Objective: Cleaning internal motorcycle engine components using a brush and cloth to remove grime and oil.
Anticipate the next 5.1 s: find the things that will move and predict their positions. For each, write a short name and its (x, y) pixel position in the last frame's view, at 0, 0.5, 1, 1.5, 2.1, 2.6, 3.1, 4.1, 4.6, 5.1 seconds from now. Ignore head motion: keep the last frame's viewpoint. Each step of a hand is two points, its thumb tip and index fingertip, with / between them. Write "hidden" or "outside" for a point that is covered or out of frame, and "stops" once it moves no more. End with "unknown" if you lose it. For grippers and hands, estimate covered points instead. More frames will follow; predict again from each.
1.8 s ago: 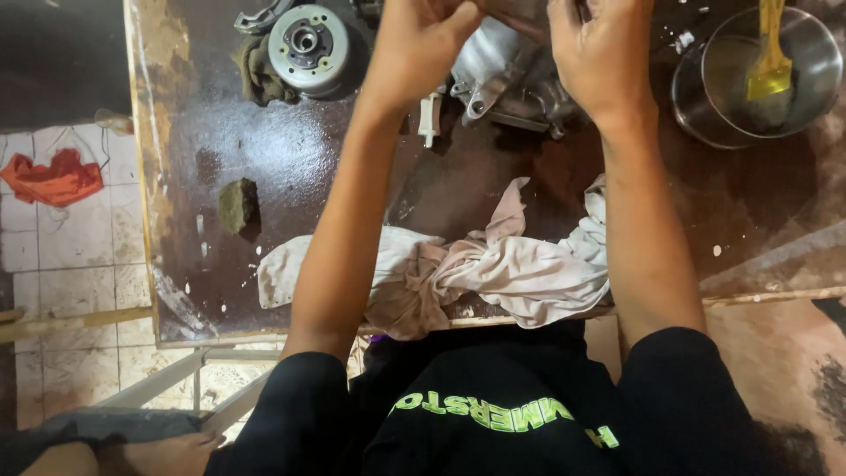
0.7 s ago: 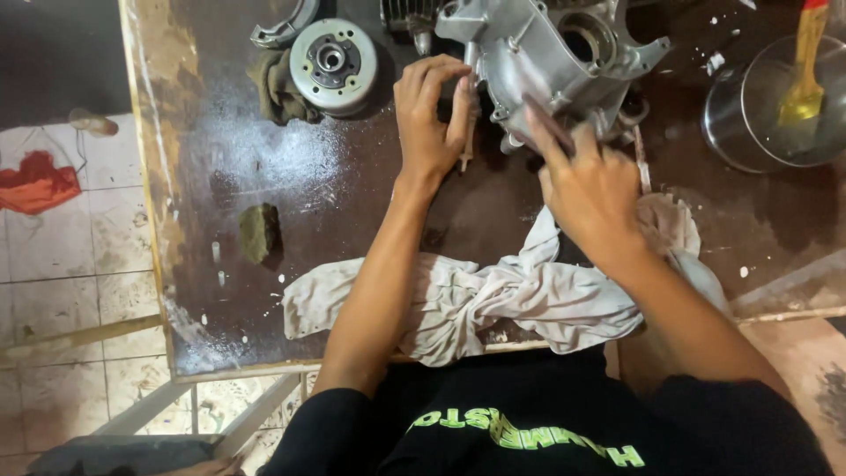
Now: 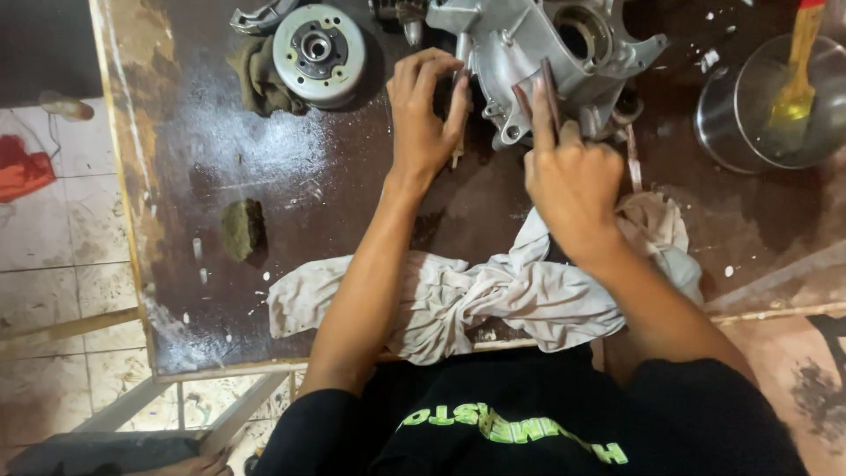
folded piece of sandpaper: (539, 90) (538, 88) (817, 109) (758, 100) (771, 85) (509, 88) hidden hidden hidden hidden
left hand: (463, 84)/(456, 70) (464, 87)/(457, 69) (464, 87)/(458, 67) (468, 86)/(461, 67) (466, 78)/(458, 61) (465, 79)/(453, 57) (466, 87)/(452, 58) (471, 93)/(444, 47) (475, 91)/(459, 64) (484, 97)/(459, 72)
right hand: (542, 158)/(548, 90) (552, 153)/(539, 91) (794, 116)/(791, 104) (759, 126)/(761, 103) (744, 104)/(766, 98) (504, 124)/(504, 90) (485, 80)/(487, 65) (480, 74)/(485, 68) (487, 68)/(496, 69) (495, 56)/(500, 50)

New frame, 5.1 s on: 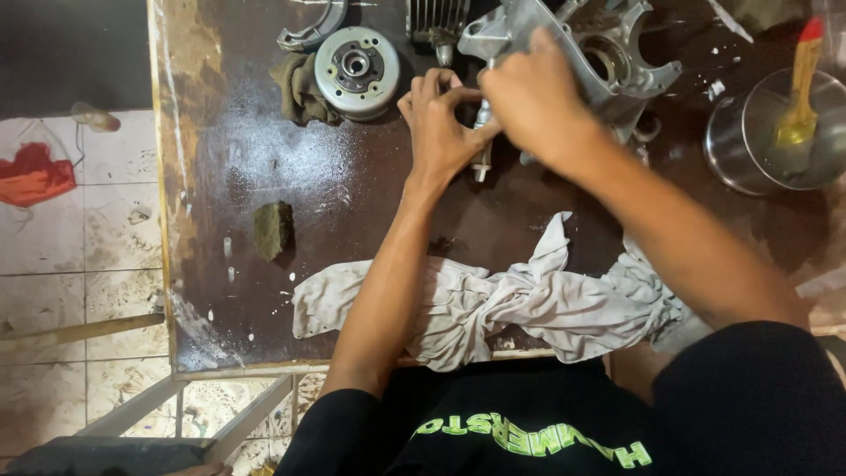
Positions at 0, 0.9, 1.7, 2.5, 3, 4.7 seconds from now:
folded piece of sandpaper: hidden hidden (554, 39) (512, 69) (537, 63) (511, 57)
left hand: (499, 119)/(477, 97) (492, 123)/(475, 100) (499, 106)/(476, 73) (503, 76)/(500, 69) (532, 64)/(527, 54) (505, 66)/(502, 49)
right hand: (511, 84)/(515, 80) (514, 87)/(523, 90) (569, 74)/(559, 40) (624, 30)/(638, 52) (630, 46)/(630, 48) unknown

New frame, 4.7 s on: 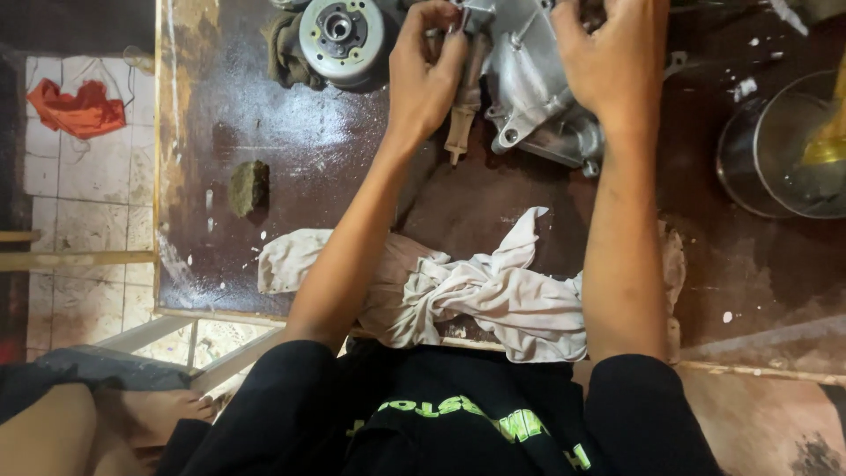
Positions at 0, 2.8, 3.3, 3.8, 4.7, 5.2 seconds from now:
folded piece of sandpaper: (457, 24) (480, 29) (474, 24) (506, 25) (503, 26) (472, 26)
left hand: (452, 34)/(446, 14) (462, 58)/(482, 30) (466, 40)/(469, 18) (488, 36)/(492, 17) (476, 51)/(499, 24) (470, 32)/(480, 23)

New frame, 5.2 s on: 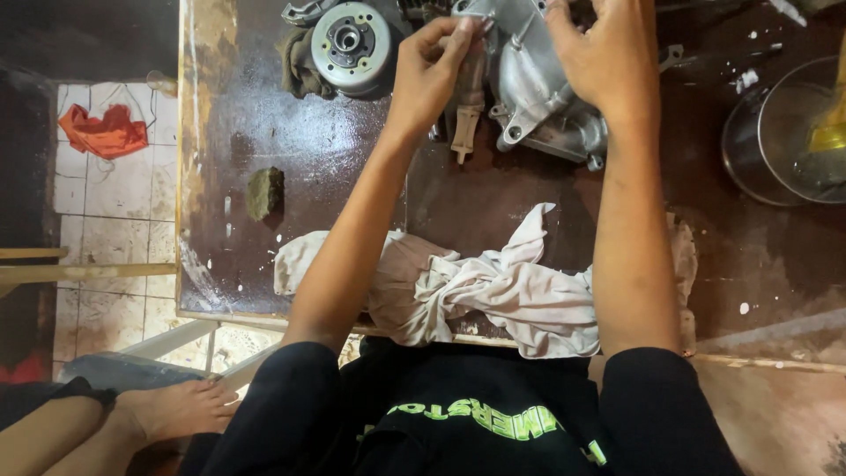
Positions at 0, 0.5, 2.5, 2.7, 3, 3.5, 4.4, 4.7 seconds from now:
folded piece of sandpaper: (473, 26) (492, 31) (508, 37) (489, 10) (504, 34) (513, 29) (497, 40) (490, 35)
left hand: (471, 33)/(481, 23) (496, 30)/(490, 43) (507, 47)/(494, 34) (493, 19)/(485, 8) (497, 37)/(491, 19) (505, 40)/(507, 27) (487, 52)/(492, 27) (490, 38)/(486, 33)

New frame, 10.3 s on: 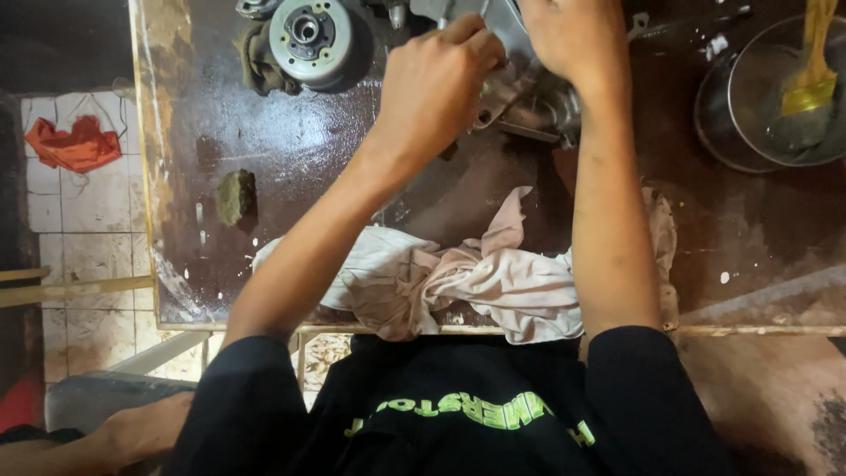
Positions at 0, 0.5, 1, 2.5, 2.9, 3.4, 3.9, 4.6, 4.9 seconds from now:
folded piece of sandpaper: (500, 61) (491, 69) outside (445, 66) (453, 65) (440, 118) (722, 82) (643, 51) (648, 54)
left hand: (486, 73)/(499, 56) (493, 81)/(499, 72) outside (429, 72)/(400, 38) (451, 88)/(433, 59) (423, 85)/(423, 65) (486, 101)/(446, 54) (523, 129)/(494, 39) (528, 105)/(498, 17)

